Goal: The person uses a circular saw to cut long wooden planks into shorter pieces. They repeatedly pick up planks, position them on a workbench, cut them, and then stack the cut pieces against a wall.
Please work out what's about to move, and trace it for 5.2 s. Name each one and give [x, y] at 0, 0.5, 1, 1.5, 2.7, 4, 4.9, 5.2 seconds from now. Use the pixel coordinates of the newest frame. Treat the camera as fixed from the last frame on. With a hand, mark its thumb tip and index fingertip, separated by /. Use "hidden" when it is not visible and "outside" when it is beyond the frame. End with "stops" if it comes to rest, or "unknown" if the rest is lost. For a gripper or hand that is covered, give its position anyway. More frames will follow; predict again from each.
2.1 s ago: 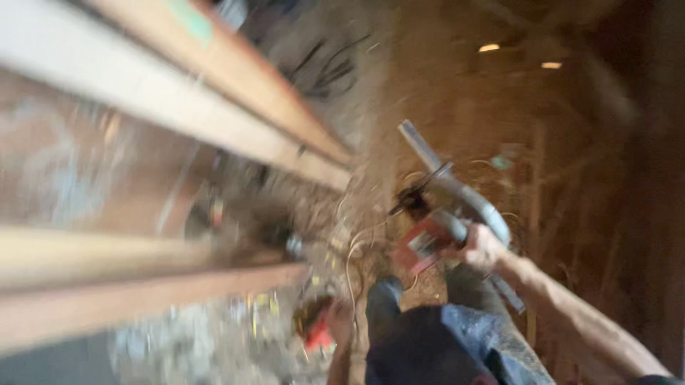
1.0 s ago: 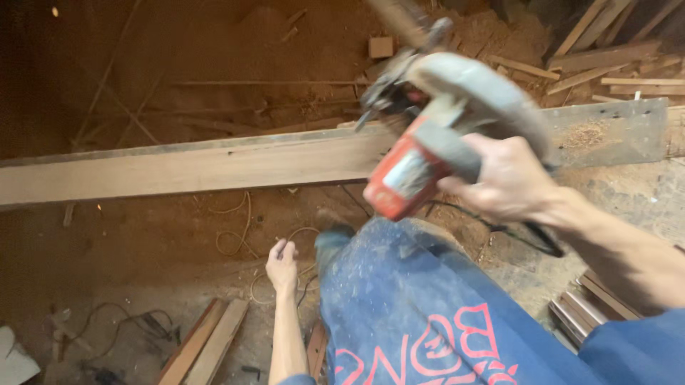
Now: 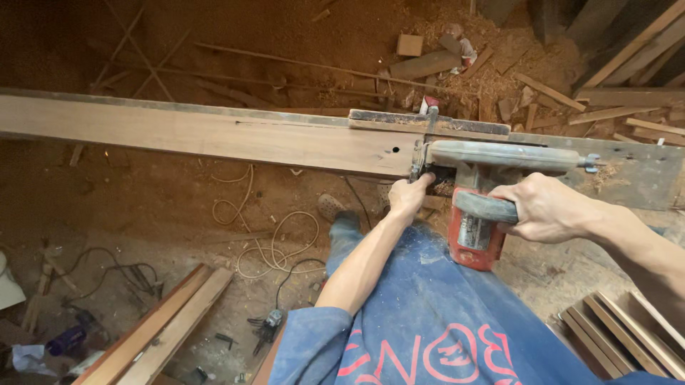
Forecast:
red and grey circular saw: [482, 182] [457, 175] [426, 169] [386, 164] [361, 158] [353, 156] [315, 152] [317, 158]
left hand: [431, 173]/[419, 188] [405, 173]/[401, 184] [380, 170]/[375, 181] [344, 164]/[345, 174] [322, 159]/[333, 166] [327, 159]/[302, 165] [295, 158]/[294, 169] [296, 161]/[297, 172]
right hand: [500, 228]/[484, 201] [476, 215]/[465, 203] [432, 209]/[429, 196] [391, 204]/[385, 193] [357, 201]/[349, 180] [325, 199]/[328, 169] [272, 193]/[280, 167] [271, 195]/[276, 169]

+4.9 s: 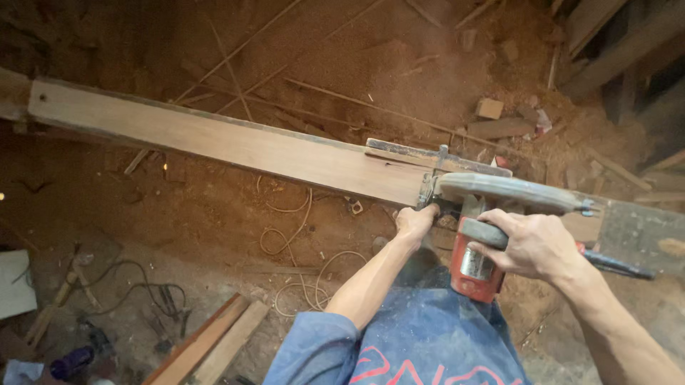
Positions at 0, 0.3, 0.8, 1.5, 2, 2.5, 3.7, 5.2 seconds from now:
red and grey circular saw: [487, 209] [488, 215] [446, 210] [400, 198] [384, 191] [365, 184] [330, 188] [333, 195]
left hand: [437, 209]/[422, 218] [436, 212]/[424, 221] [401, 206]/[402, 212] [363, 184]/[368, 193] [345, 182]/[344, 191] [333, 181]/[331, 193] [310, 185]/[311, 196] [300, 190]/[307, 194]
right hand: [469, 247]/[478, 221] [469, 249]/[476, 223] [420, 242]/[436, 219] [365, 222]/[383, 204] [341, 215]/[359, 196] [323, 206]/[336, 183] [292, 210]/[302, 185] [280, 218]/[299, 198]

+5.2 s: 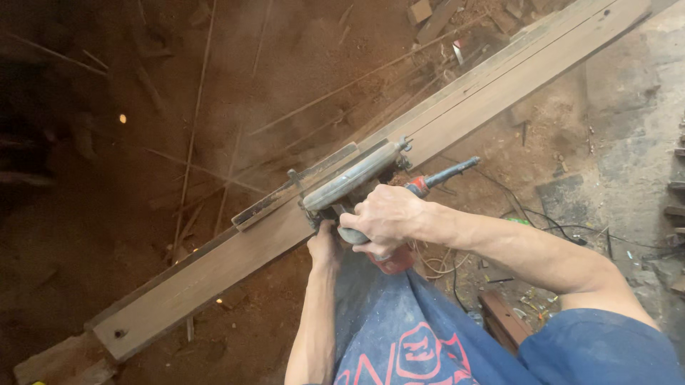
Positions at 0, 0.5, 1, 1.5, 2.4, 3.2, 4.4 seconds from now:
red and grey circular saw: [364, 198] [349, 204] [343, 209] [338, 205] [316, 220] [269, 251] [221, 278]
left hand: [328, 221]/[334, 220] [320, 225]/[315, 228] [312, 230]/[317, 226] [315, 224]/[322, 230] [295, 237]/[298, 241] [243, 261]/[255, 263] [210, 290]/[222, 291]
right hand: [359, 251]/[355, 223] [342, 259]/[340, 231] [331, 263]/[327, 235] [332, 255]/[322, 233] [307, 281]/[297, 253] [242, 315]/[242, 288] [180, 362]/[185, 328]

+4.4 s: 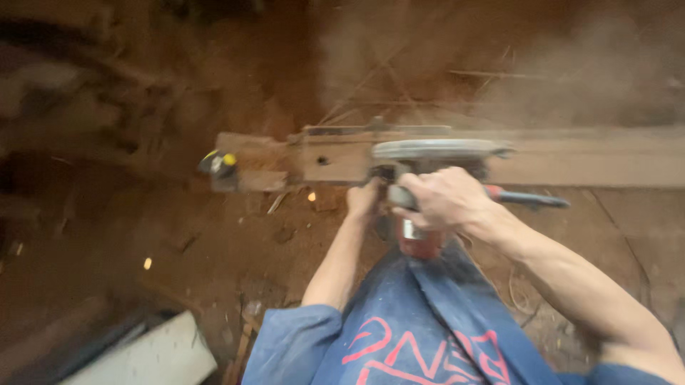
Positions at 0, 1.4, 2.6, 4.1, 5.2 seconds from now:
red and grey circular saw: [428, 173] [407, 182] [412, 161] [380, 161] [307, 156]
left hand: [379, 179]/[382, 187] [368, 183]/[368, 189] [375, 171]/[377, 183] [347, 169]/[353, 180] [281, 160]/[290, 165]
right hand: [399, 216]/[414, 192] [516, 190]/[497, 147] [385, 184]/[389, 145] [335, 183]/[350, 166] [243, 177]/[267, 167]

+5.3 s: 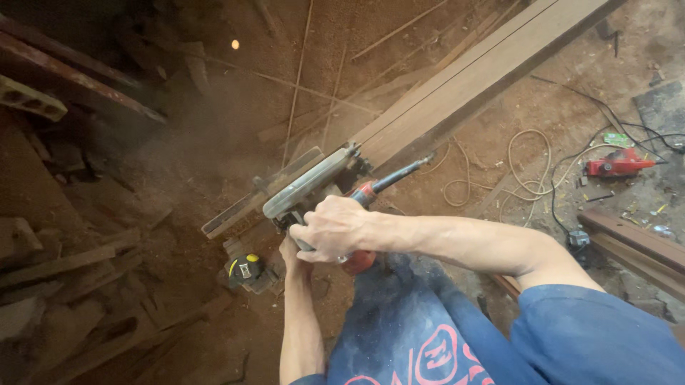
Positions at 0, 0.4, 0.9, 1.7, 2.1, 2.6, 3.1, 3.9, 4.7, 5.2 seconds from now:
red and grey circular saw: [323, 203] [301, 210] [356, 199] outside outside outside outside [678, 13] outside outside
long pale wooden plank with holes: [471, 75] [471, 75] [471, 75] [471, 75] [471, 75] [471, 75] [471, 75] [471, 75] [471, 75] outside
left hand: [303, 224]/[307, 223] [309, 235]/[305, 231] [287, 220]/[280, 220] [660, 112]/[628, 112] outside outside outside outside outside outside
right hand: [302, 258]/[310, 235] [285, 273]/[288, 245] [409, 229]/[386, 217] outside outside outside outside [670, 26]/[659, 29] outside outside

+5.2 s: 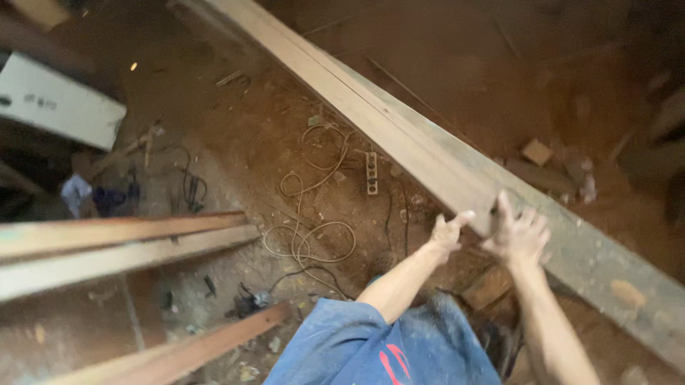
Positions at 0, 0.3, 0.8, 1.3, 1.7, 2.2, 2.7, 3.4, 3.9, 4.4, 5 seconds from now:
long pale wooden plank with holes: [359, 105] [326, 119] [304, 145] [296, 149] [296, 132] [283, 112] [284, 108] [227, 117] [115, 148] [5, 272] outside
left hand: [470, 216]/[444, 216] [435, 245]/[426, 253] [321, 268]/[316, 279] [258, 266]/[265, 288] [233, 260]/[238, 284] [210, 207]/[221, 227] [277, 114]/[275, 142] [235, 149]/[216, 157] [162, 203]/[146, 217] [115, 269]/[103, 289] [84, 303]/[82, 324]
right hand: [482, 248]/[503, 193] [427, 290]/[451, 242] [371, 300]/[371, 271] [332, 200]/[338, 199] [301, 134]/[307, 144] [286, 87]/[285, 96] [289, 94]/[287, 105] [219, 59]/[222, 80] [116, 153]/[115, 153] [73, 281]/[72, 279] [39, 330]/[38, 324]

